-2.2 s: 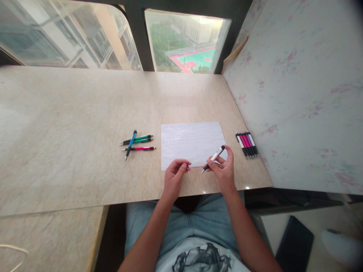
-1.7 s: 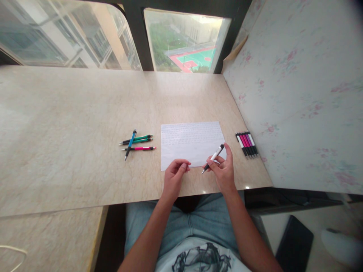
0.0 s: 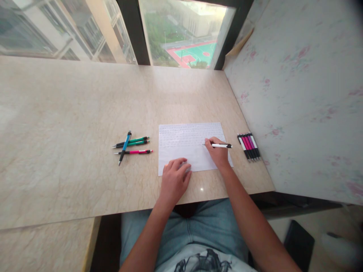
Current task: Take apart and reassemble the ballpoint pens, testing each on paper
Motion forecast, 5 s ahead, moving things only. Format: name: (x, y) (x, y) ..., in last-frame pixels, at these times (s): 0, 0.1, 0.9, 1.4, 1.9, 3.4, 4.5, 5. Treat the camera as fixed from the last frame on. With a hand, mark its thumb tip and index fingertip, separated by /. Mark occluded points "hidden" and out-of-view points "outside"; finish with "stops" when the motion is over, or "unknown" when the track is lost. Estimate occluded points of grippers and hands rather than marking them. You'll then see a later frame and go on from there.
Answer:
white ballpoint pen with black grip: (218, 146) (218, 146) (219, 145) (218, 145) (218, 145) (228, 145) (222, 162) (219, 162)
left hand: (189, 172)/(192, 168) (189, 172)/(192, 168) (189, 172)/(192, 168) (189, 172)/(191, 168) (188, 172)/(191, 168) (189, 172)/(191, 168) (187, 172)/(190, 168) (196, 179)/(200, 178)
right hand: (206, 140)/(208, 147) (207, 140)/(208, 147) (207, 140)/(208, 147) (206, 140)/(207, 147) (207, 140)/(209, 147) (216, 137)/(214, 143) (220, 166)/(231, 147) (216, 166)/(229, 148)

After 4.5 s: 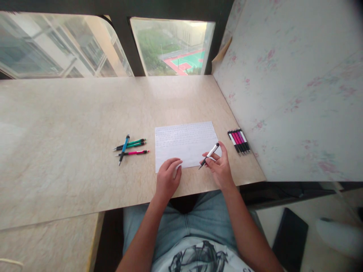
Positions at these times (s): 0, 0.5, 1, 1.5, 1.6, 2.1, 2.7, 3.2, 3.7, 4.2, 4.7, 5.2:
white ballpoint pen with black grip: (209, 155) (207, 155) (207, 154) (224, 142) (228, 143) stops
blue ballpoint pen (barrel): (125, 147) (125, 147) (125, 147) (125, 147) (125, 147) (125, 147) (125, 147) (125, 147) (126, 146) (122, 145) (168, 167) (170, 169)
left hand: (179, 167)/(183, 163) (188, 173)/(192, 173) (189, 174)/(192, 173) (189, 174)/(192, 173) (189, 173)/(192, 173) (188, 174)/(192, 173) (188, 174)/(192, 173) (184, 171)/(188, 170) (127, 155)/(127, 149) (129, 158)/(125, 151) (185, 169)/(180, 166) (186, 170)/(185, 168)
right hand: (208, 159)/(219, 143) (204, 160)/(217, 143) (205, 159)/(214, 144) (225, 150)/(226, 147) (230, 149)/(230, 146) (231, 149)/(231, 145) (234, 147)/(233, 143) (225, 149)/(223, 145) (213, 156)/(210, 154) (215, 155)/(211, 154) (194, 166)/(191, 175) (194, 166)/(195, 176)

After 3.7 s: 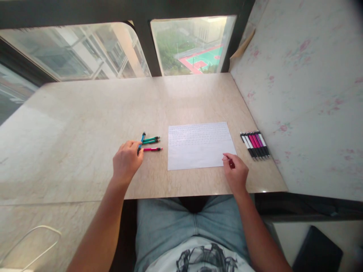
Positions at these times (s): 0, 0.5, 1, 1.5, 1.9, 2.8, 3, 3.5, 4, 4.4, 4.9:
blue ballpoint pen (barrel): (142, 141) (139, 140) (181, 165) (182, 167) (182, 165) (183, 164) (185, 166) (180, 164) (178, 162) stops
small silver pen tip cone: hidden hidden hidden hidden hidden hidden hidden (206, 165) (208, 164) (207, 162) (200, 154)
left hand: (143, 150)/(143, 144) (144, 153)/(141, 146) (197, 169)/(192, 165) (197, 169)/(196, 168) (195, 168)/(195, 165) (195, 168)/(194, 163) (196, 169)/(195, 165) (192, 165)/(192, 163) (189, 164)/(189, 162) (188, 163)/(188, 161) (187, 163)/(186, 161)
right hand: (227, 158)/(223, 156) (228, 157)/(224, 155) (206, 166)/(202, 175) (206, 166)/(206, 177) (204, 169)/(202, 169) (206, 167)/(204, 168) (208, 165)/(207, 175) (206, 167)/(205, 167) (208, 166)/(207, 164) (209, 161)/(208, 161) (199, 147)/(197, 147)

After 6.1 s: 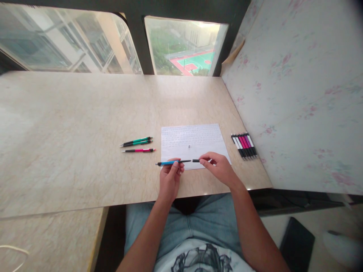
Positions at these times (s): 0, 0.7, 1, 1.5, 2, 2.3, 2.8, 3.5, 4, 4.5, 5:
black rubber pen grip sleeve: (196, 161) (190, 147) stops
black pen front tube: hidden hidden hidden hidden hidden hidden hidden hidden (191, 163) (207, 160) (196, 145)
right hand: (201, 161)/(200, 162) (198, 149)/(195, 152) (193, 161)/(193, 172) (193, 167)/(193, 171) (195, 166)/(194, 169) (196, 163)/(195, 170) (197, 163)/(195, 169) (197, 165)/(194, 167) (197, 164)/(194, 164) (212, 162)/(210, 161) (199, 150)/(195, 145)

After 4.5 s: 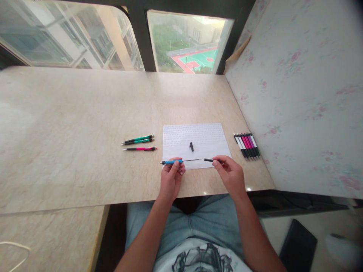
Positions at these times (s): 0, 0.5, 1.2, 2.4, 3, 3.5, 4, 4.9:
blue ballpoint pen (barrel): (171, 162) (172, 163) (176, 164) (174, 164) (176, 163) (173, 163) (174, 163) (180, 164)
black pen front tube: (209, 160) (198, 145) (194, 148) stops
thin ink refill: (192, 159) (192, 161) (194, 166) (194, 164) (199, 169) (204, 161) (201, 147) (197, 148)
left hand: (179, 162)/(179, 160) (179, 162)/(180, 161) (185, 165)/(185, 163) (185, 165)/(184, 163) (186, 165)/(186, 163) (183, 163)/(182, 161) (183, 164)/(182, 161) (191, 166)/(190, 164)
right hand: (214, 162)/(212, 161) (200, 150)/(196, 145) (201, 166)/(198, 166) (202, 146)/(198, 145) (208, 172)/(204, 172) (213, 165)/(211, 161) (207, 154)/(204, 153) (194, 161)/(191, 165)

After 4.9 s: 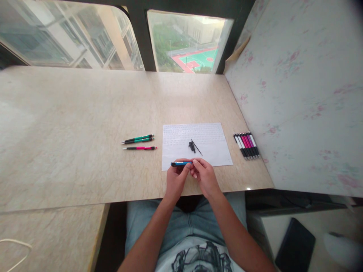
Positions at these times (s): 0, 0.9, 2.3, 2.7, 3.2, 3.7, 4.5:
blue ballpoint pen (barrel): (180, 163) (177, 163) (184, 161) (187, 160) (205, 145) stops
left hand: (191, 164)/(190, 163) (188, 164)/(186, 161) (188, 164)/(187, 163) (191, 166)/(190, 164) (191, 165)/(191, 164) (194, 167)/(195, 170) (194, 167)/(194, 169)
right hand: (194, 160)/(191, 164) (202, 148)/(200, 149) (193, 166)/(190, 165) (191, 170)/(190, 168) (209, 151)/(209, 149) (197, 166)/(198, 176) (197, 165)/(197, 175)

